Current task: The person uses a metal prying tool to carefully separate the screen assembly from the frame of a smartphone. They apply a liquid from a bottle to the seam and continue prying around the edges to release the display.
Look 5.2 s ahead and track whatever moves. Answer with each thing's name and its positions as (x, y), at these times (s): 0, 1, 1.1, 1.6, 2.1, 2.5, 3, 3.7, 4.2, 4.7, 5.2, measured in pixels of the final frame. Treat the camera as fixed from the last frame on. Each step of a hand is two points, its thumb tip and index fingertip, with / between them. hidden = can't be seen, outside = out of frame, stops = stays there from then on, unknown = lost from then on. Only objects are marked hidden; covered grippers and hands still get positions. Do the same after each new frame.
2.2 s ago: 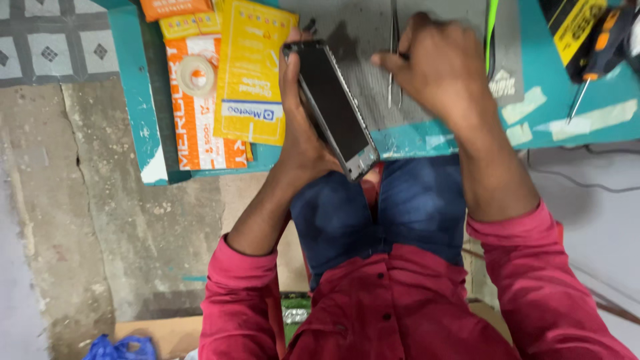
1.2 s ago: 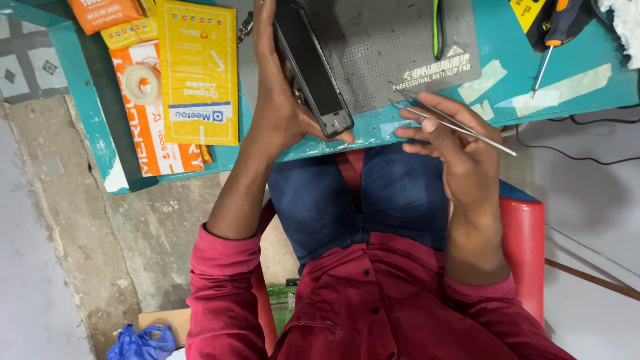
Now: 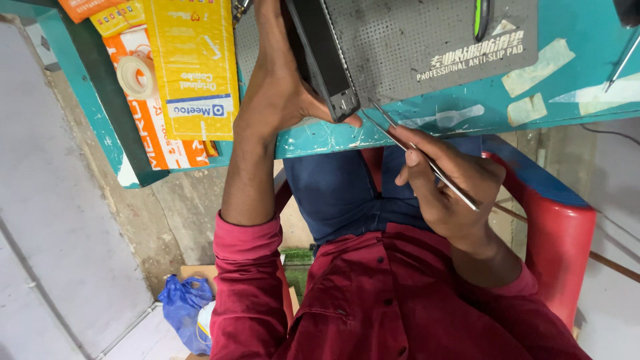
black smartphone frame: (320, 48) (320, 64) (320, 64) (325, 53) (333, 51) (330, 50) (328, 45) (327, 33) stops
metal tweezers: (422, 156) (411, 154) (409, 154) (400, 141) (402, 119) (405, 126) (405, 99) (396, 17) (370, 2) outside outside
left hand: (352, 130)/outside (350, 125)/(273, 10) (350, 125)/(272, 7) (352, 123)/outside (357, 120)/outside (356, 123)/outside (360, 124)/outside (357, 119)/outside (358, 124)/outside (357, 125)/outside (358, 126)/outside
right hand: (408, 150)/(404, 127) (398, 147)/(391, 128) (396, 147)/(390, 127) (389, 133)/(383, 110) (387, 105)/(374, 83) (385, 104)/(370, 83) (383, 82)/(367, 65) (360, 8)/(355, 8) outside outside outside

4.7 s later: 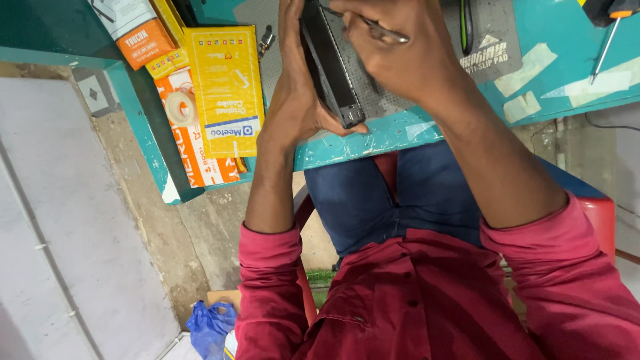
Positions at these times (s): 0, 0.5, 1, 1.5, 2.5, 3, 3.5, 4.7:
black smartphone frame: (331, 60) (330, 61) (330, 60) (333, 64) (334, 65) (337, 71) (337, 78) (333, 63)
metal tweezers: (366, 23) (370, 20) (399, 56) (415, 103) (417, 124) (403, 137) (414, 124) (409, 130)
left hand: (367, 138)/(289, 7) (368, 139)/(293, 5) (368, 140)/(294, 7) (368, 141)/(293, 11) (368, 143)/(294, 8) (368, 139)/(301, 13) (366, 143)/(298, 23) (370, 148)/(296, 5)
right hand: (356, 18)/(339, 8) (352, 10)/(344, 21) (373, 47)/(356, 41) (384, 86)/(372, 70) (389, 107)/(371, 87) (383, 114)/(366, 95) (385, 115)/(368, 95) (377, 114)/(358, 92)

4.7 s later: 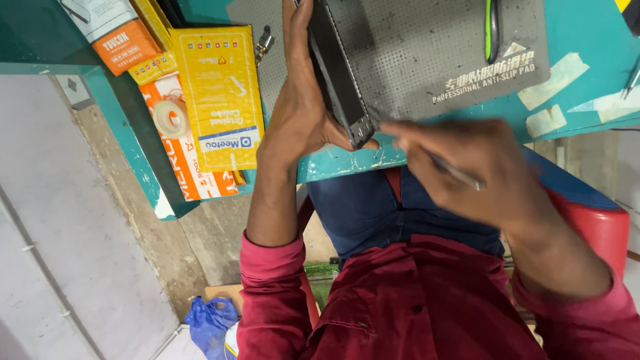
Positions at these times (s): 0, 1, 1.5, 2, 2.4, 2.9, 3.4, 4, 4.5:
black smartphone frame: (339, 70) (341, 73) (340, 79) (342, 88) (339, 84) (336, 83) (343, 86) (340, 90) (344, 82)
metal tweezers: (428, 154) (424, 173) (428, 178) (444, 178) (433, 113) (436, 119) (450, 119) (462, 140) (439, 155)
left hand: (378, 157)/(297, 7) (375, 145)/(300, 13) (372, 149)/(301, 26) (373, 153)/(302, 33) (369, 148)/(300, 26) (374, 147)/(292, 19) (364, 151)/(306, 35) (372, 147)/(291, 38) (375, 141)/(301, 23)
right hand: (393, 134)/(372, 110) (411, 166)/(389, 144) (410, 166)/(388, 142) (417, 164)/(398, 143) (403, 102)/(381, 89) (405, 109)/(383, 97) (418, 114)/(399, 103) (432, 141)/(412, 127) (416, 132)/(399, 115)

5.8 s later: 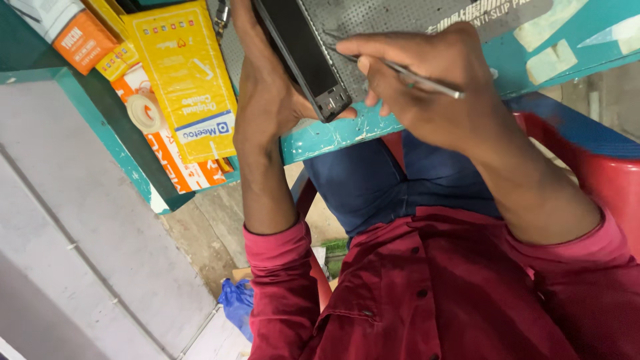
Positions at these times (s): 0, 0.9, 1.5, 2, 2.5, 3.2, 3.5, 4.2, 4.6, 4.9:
black smartphone frame: (304, 50) (305, 42) (296, 43) (295, 38) (294, 41) (300, 39) (293, 58) (278, 122) (275, 126) (279, 129)
metal tweezers: (392, 66) (366, 12) (367, 35) (381, 57) (393, 67) (439, 131) (457, 93) (435, 75) (370, 26) (370, 26)
left hand: (356, 113)/outside (359, 106)/outside (366, 118)/outside (366, 120)/outside (364, 126)/outside (355, 120)/outside (358, 128)/outside (363, 186)/(199, 82) (358, 183)/(199, 92) (359, 181)/(199, 101)
right hand: (375, 70)/(356, 56) (339, 20)/(322, 5) (333, 30)/(317, 24) (342, 51)/(325, 34) (352, 60)/(330, 49) (409, 133)/(387, 117) (436, 95)/(409, 79) (389, 74)/(383, 45) (401, 28)/(361, 1) outside

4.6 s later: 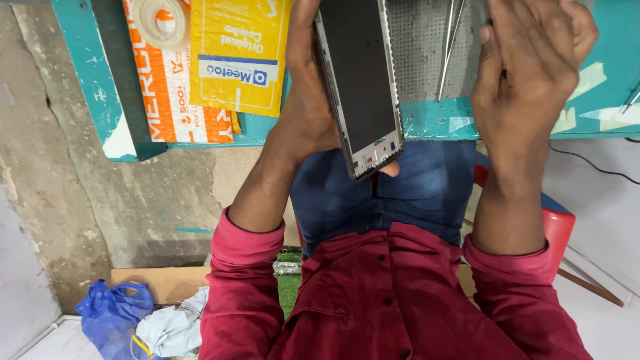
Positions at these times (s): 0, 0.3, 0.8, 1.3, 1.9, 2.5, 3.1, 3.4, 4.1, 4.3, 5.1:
black smartphone frame: (359, 78) (362, 82) (344, 79) (352, 108) (351, 105) (342, 93) (381, 116) (382, 140) (321, 125) (317, 124) (354, 173)
green and black toothbrush: (550, 20) (550, 20) outside (487, 124) (474, 178) (470, 171) (529, 85) (550, 37) outside (525, 359) (565, 94)
left hand: (399, 164)/(309, 3) (396, 164)/(312, 10) (392, 169)/(282, 7) (393, 210)/(285, 24) (398, 199)/(282, 21) (406, 179)/(266, 10) (413, 181)/outside (370, 250)/outside (291, 7)/outside (273, 29)/outside (377, 185)/(354, 49)
right hand: (493, 40)/(492, 1) (530, 20)/(541, 2) (575, 27)/outside (456, 119)/(446, 115) (468, 178)/(448, 170) (454, 165)/(436, 155) (513, 62)/(483, 52) (524, 41)/(499, 29) outside (621, 191)/(638, 189) (520, 96)/(540, 74)

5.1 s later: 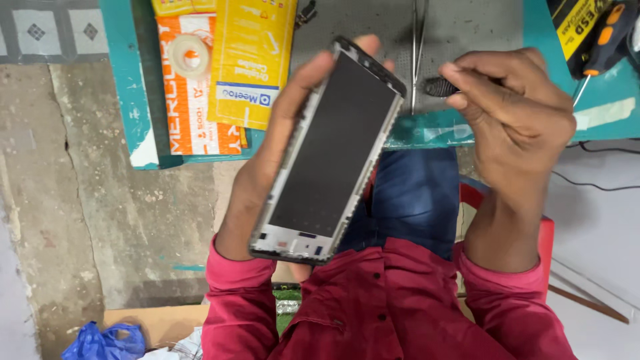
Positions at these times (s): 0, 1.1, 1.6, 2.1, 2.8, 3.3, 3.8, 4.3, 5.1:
black smartphone frame: (329, 152) (332, 136) (330, 138) (331, 123) (314, 115) (323, 87) (306, 81) (306, 88) (302, 92)
green and black toothbrush: (475, 88) (465, 57) (440, 86) (426, 119) (407, 165) (496, 39) (511, 27) stops
left hand: (347, 158)/(322, 61) (312, 251)/(334, 42) (307, 240)/(336, 33) (334, 227)/(318, 32) (326, 183)/outside (382, 165)/(294, 44) (379, 147)/(285, 78) (379, 146)/(284, 82) (377, 148)/(276, 82)
right hand: (447, 94)/(454, 75) (432, 105)/(404, 90) (405, 144)/(372, 154) (385, 166)/(363, 177) (367, 194)/(353, 191) (485, 28)/outside (404, 77)/(414, 48) (404, 75)/(407, 49) (403, 73)/(402, 49)

